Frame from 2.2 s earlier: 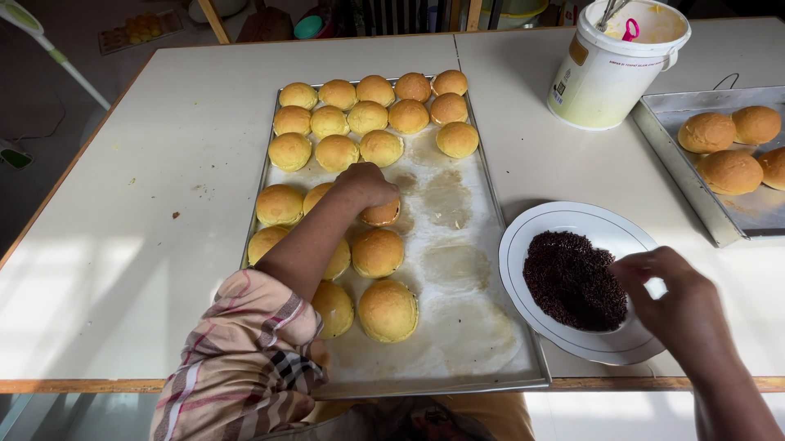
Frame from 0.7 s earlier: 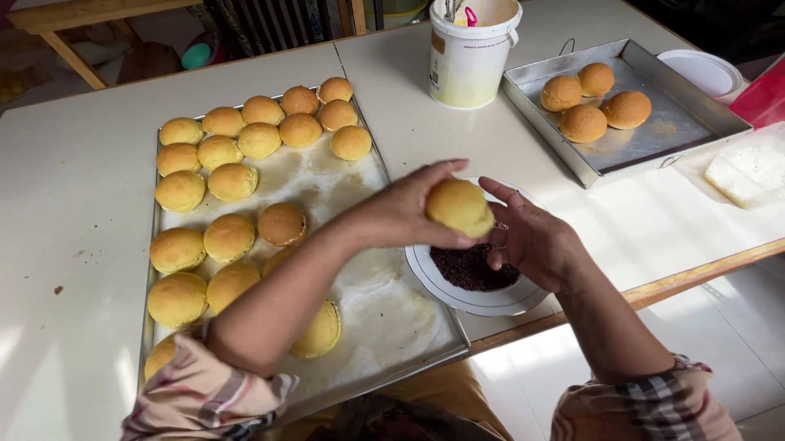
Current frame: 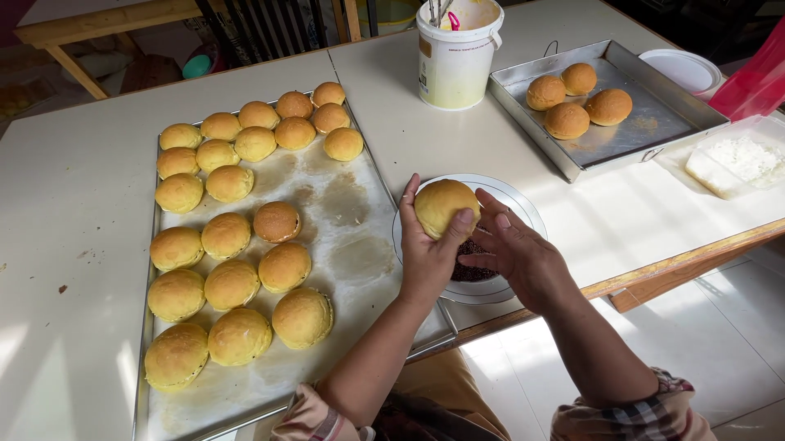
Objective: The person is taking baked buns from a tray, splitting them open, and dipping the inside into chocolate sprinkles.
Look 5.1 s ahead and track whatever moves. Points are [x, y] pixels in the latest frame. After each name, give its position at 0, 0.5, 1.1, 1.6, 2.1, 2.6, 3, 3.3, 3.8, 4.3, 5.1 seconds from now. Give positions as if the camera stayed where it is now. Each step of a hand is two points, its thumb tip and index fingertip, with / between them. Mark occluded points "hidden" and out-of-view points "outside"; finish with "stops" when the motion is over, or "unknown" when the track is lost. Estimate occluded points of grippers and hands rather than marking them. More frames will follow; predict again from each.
golden split bun: [446, 208] [437, 220] [397, 215] [391, 214] [399, 217] [398, 217] [400, 217] [404, 219] [427, 218] stops
left hand: [466, 214]/[414, 178] [439, 207]/[429, 200] [386, 202]/[391, 194] [378, 202]/[384, 194] [396, 208]/[392, 201] [380, 205]/[387, 202] [383, 207]/[386, 203] [387, 208]/[391, 204] [411, 198]/[419, 200] [411, 199]/[418, 202] [438, 226]/[409, 199]
right hand: [502, 218]/[479, 192] [486, 199]/[461, 179] [475, 210]/[459, 211] [446, 250]/[445, 215] [452, 225]/[448, 222] [425, 190]/[421, 186] [411, 205]/[408, 192] [417, 204]/[416, 181] [446, 205]/[441, 179] [441, 215]/[432, 183] [487, 223]/[471, 212]

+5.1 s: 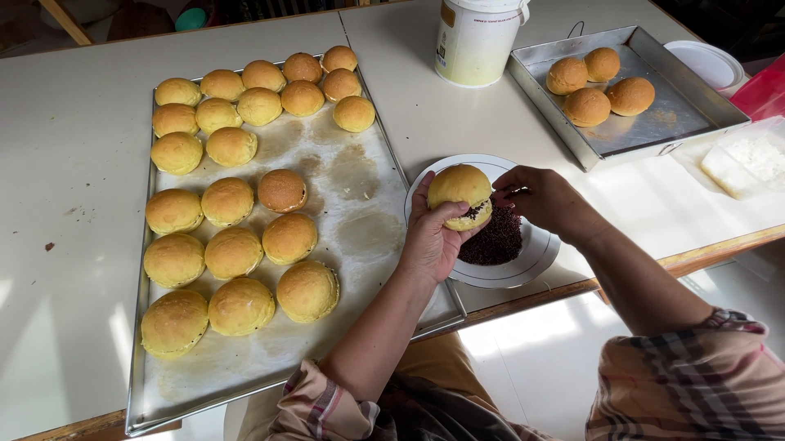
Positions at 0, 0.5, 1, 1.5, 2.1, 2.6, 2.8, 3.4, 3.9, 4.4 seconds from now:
golden split bun: [460, 197] [473, 202] [428, 199] [382, 249] [376, 267] stops
left hand: [467, 203]/[435, 173] [482, 179]/[451, 173] [429, 182]/[426, 179] [394, 233]/[387, 236] [380, 256]/[360, 256] [305, 243]/[320, 245] [297, 245]/[313, 248] [315, 220]/[319, 230] [305, 215]/[314, 214] [297, 236]/[314, 237]
right hand: [512, 205]/[496, 191] [520, 207]/[496, 202] [494, 219]/[488, 213] [501, 218]/[488, 207] [534, 206]/[502, 194] [499, 214]/[480, 213] stops

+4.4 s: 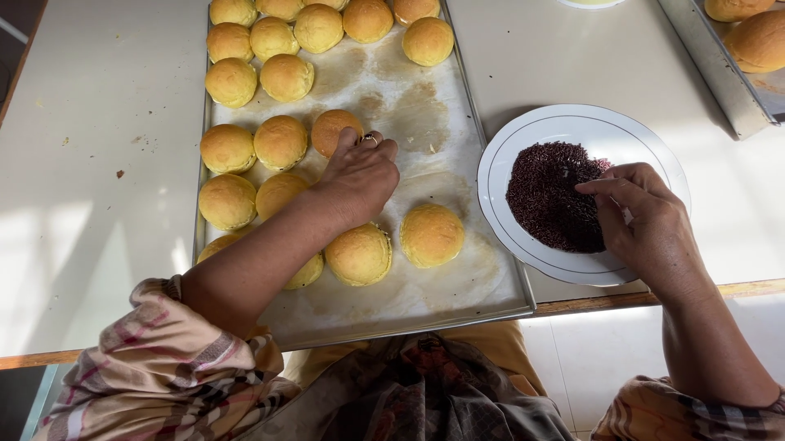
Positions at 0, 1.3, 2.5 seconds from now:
left hand: [353, 190]/[371, 192] [446, 100]/[453, 100] [491, 140]/[489, 143]
right hand: [606, 199]/[583, 188] [622, 204]/[593, 170] [690, 196]/[644, 176]

